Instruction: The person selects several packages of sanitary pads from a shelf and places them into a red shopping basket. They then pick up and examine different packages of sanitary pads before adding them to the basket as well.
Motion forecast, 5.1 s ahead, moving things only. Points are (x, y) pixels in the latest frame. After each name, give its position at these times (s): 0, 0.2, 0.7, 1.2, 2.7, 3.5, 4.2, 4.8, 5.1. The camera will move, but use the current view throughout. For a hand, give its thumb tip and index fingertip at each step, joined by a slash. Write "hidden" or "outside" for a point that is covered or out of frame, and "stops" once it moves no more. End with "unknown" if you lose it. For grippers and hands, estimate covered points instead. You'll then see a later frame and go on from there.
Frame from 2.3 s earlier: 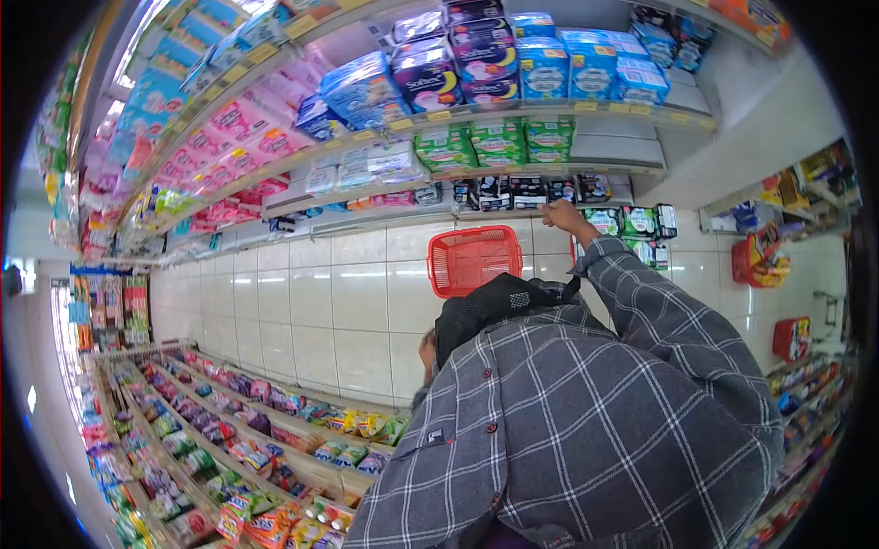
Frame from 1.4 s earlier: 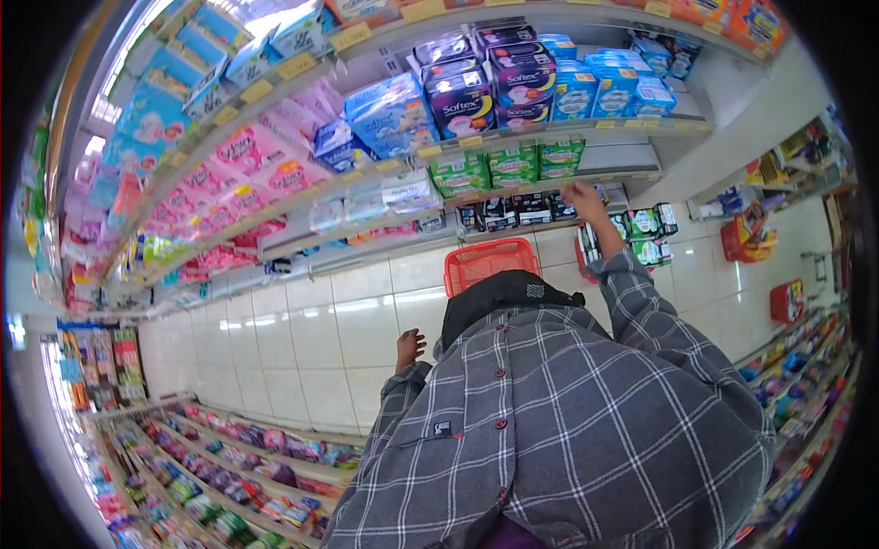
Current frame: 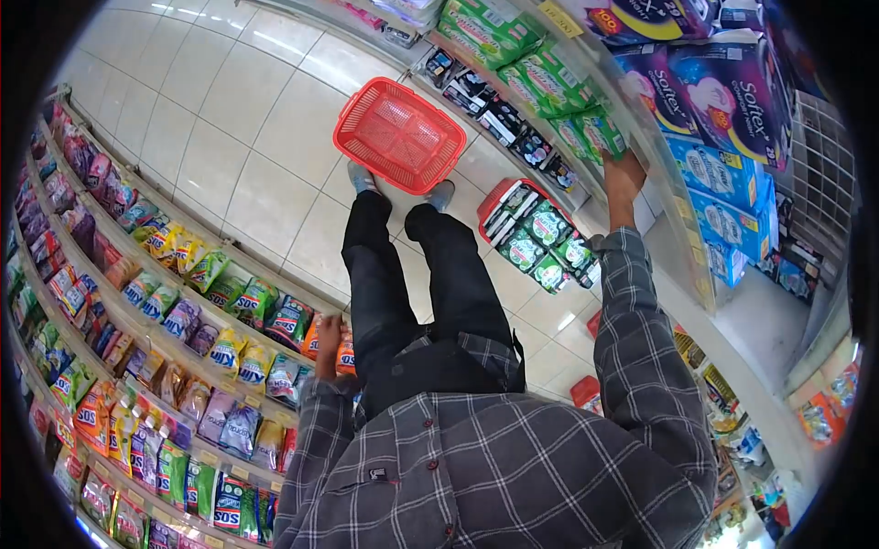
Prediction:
green Daun Sirih sanitary pad pack: (599, 136) (613, 153) (400, 201) (370, 193) (370, 135) stops
left hand: (336, 312)/(343, 317) (360, 246)/(364, 246) (404, 203)/(394, 193) (332, 201)/(352, 206) (322, 242)/(319, 238) (324, 236)/(322, 234) (351, 252)/(342, 238) (339, 351)/(339, 340) (344, 367)/(340, 358)
right hand: (601, 152)/(633, 138) (609, 172)/(641, 169) (420, 215)/(438, 198) (374, 212)/(386, 199) (383, 129)/(375, 118) (377, 135)/(376, 140) (516, 259)/(515, 263) (568, 92)/(593, 76) (589, 98)/(599, 88)

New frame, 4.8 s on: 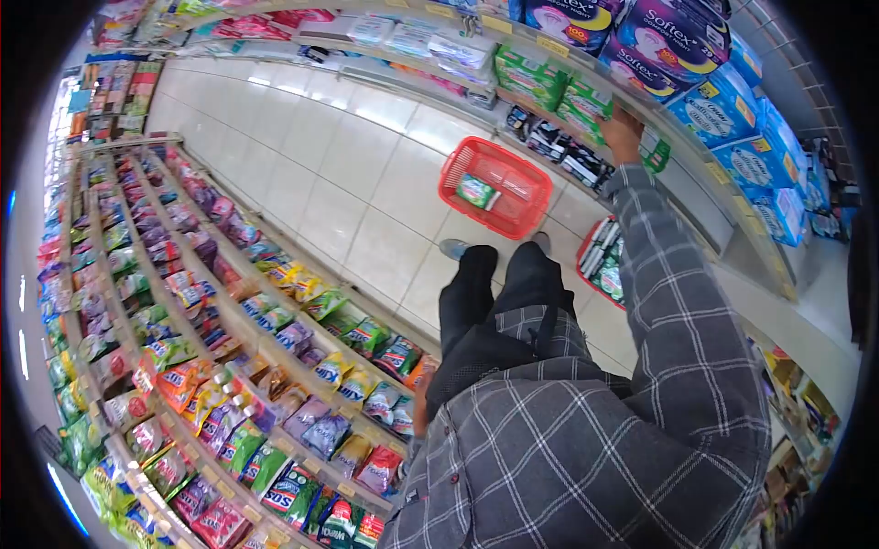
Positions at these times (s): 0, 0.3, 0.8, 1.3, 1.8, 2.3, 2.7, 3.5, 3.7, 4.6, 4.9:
green Daun Sirih sanitary pad pack: (586, 110) (593, 114) (558, 209) (434, 243) (308, 296) (415, 232) (505, 208) (488, 179) (479, 175) stops
left hand: (434, 367)/(436, 361) (436, 383)/(436, 379) (427, 263)/(412, 214) (376, 268)/(376, 191) (291, 321)/(246, 245) (335, 217)/(360, 196) (458, 314)/(440, 306) (489, 304)/(473, 301) stops
right hand: (603, 113)/(616, 93) (618, 112)/(624, 102) (598, 201)/(599, 187) (492, 247)/(495, 189) (338, 355)/(285, 294) (416, 239)/(442, 225) (504, 205)/(518, 204) (489, 185)/(500, 174) (484, 177)/(492, 168) (487, 185)/(493, 184) (483, 188)/(489, 188)

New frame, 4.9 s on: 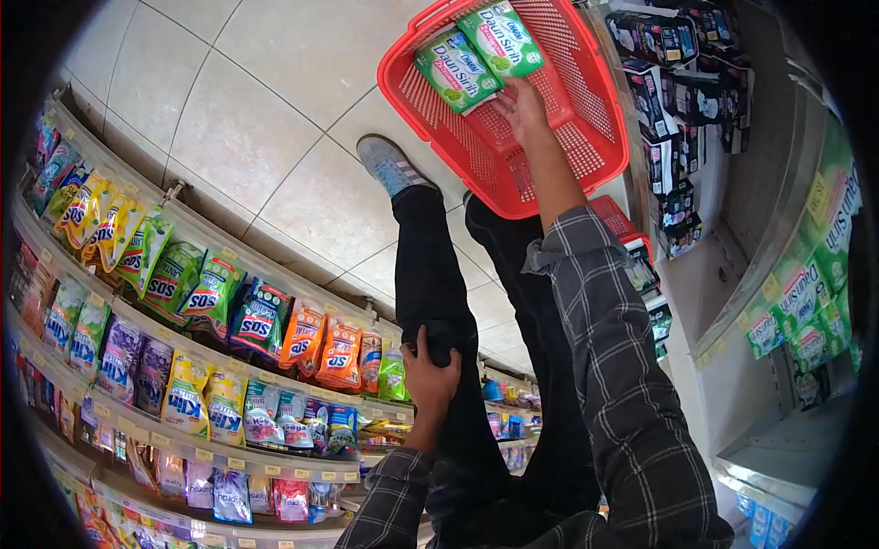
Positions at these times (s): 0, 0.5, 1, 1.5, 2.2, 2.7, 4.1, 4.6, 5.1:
green Daun Sirih sanitary pad pack: (501, 41) (496, 41) (536, 110) (453, 81) (525, 79) (478, 48) (471, 47) (474, 106) (461, 81)
right hand: (505, 77)/(508, 76) (502, 54)/(535, 38) (546, 121)/(560, 118) (488, 64)/(479, 64) (525, 86)/(517, 80) (504, 69)/(498, 60) (493, 58)/(485, 50) (490, 71)/(483, 66) (498, 58)/(493, 55)

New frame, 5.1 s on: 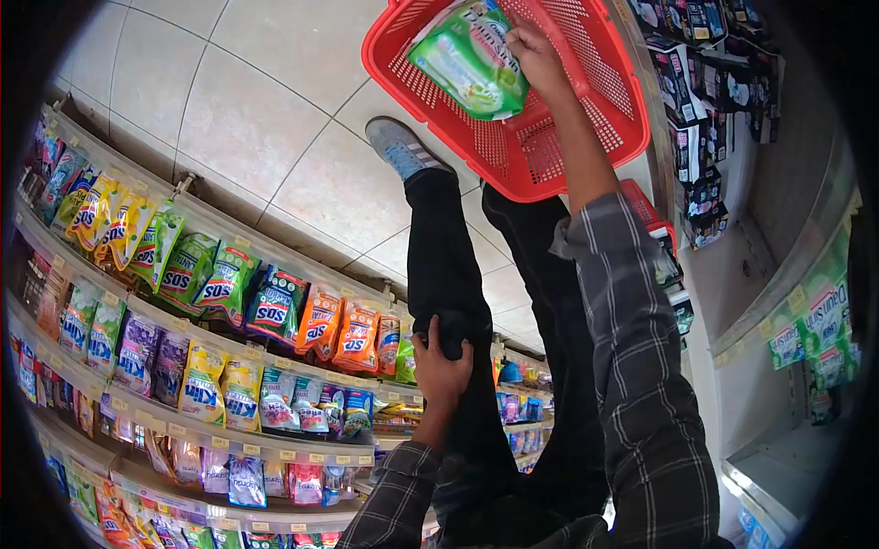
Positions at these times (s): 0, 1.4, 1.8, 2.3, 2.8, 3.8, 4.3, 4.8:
green Daun Sirih sanitary pad pack: (471, 58) (505, 9) (514, 9) stops
left hand: (465, 343)/(433, 317) (464, 344)/(434, 319) (464, 345)/(435, 319) (440, 350)/(411, 320) (411, 352)/(382, 320) outside/(326, 529) unknown
right hand: (509, 31)/(504, 29) (526, 39)/(513, 42) (464, 96)/(481, 84) (472, 167)/(489, 134) (498, 172)/(502, 166) unknown

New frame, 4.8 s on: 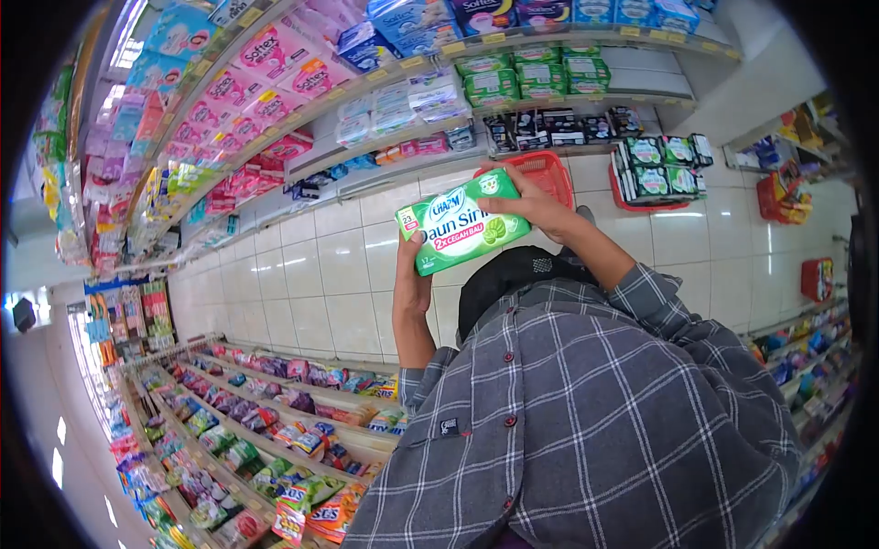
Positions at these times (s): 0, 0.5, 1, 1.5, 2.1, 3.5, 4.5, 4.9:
green Daun Sirih sanitary pad pack: (464, 221) (471, 230) (448, 238) (533, 185) (545, 211) (526, 181) stops
left hand: (415, 232)/(422, 216) (417, 233)/(430, 219) (421, 237)/(420, 225) (469, 213)/(479, 213) (593, 274)/(573, 286) (588, 273)/(579, 284) (584, 266)/(575, 275) (583, 267)/(572, 274)
right hand: (481, 205)/(481, 169) (483, 216)/(488, 190) (479, 273)/(429, 214) (555, 207)/(520, 159) (550, 217)/(533, 186) (533, 189)/(521, 168) (544, 196)/(543, 190) (554, 140)/(557, 143)

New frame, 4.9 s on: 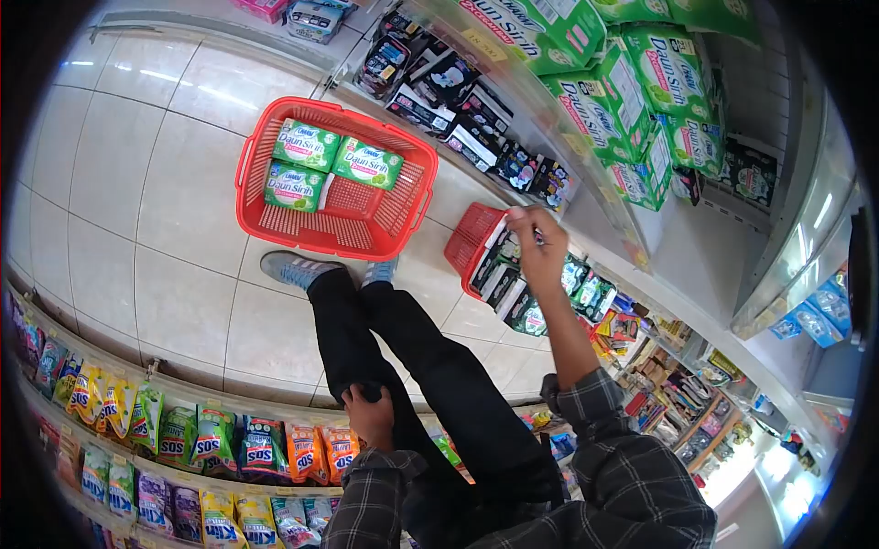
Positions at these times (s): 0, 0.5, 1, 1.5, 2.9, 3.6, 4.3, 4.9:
green Daun Sirih sanitary pad pack: (536, 27) (536, 27) (536, 27) (536, 27) (536, 27) (517, 2) (592, 19) (367, 215)
right hand: (515, 214)/(513, 222) (618, 203)/(624, 191) (591, 84)/(620, 60) (525, 129)/(532, 124) (533, 36)/(544, 29) (536, 33)/(547, 31) (643, 75)/(665, 94) (413, 205)/(422, 197)

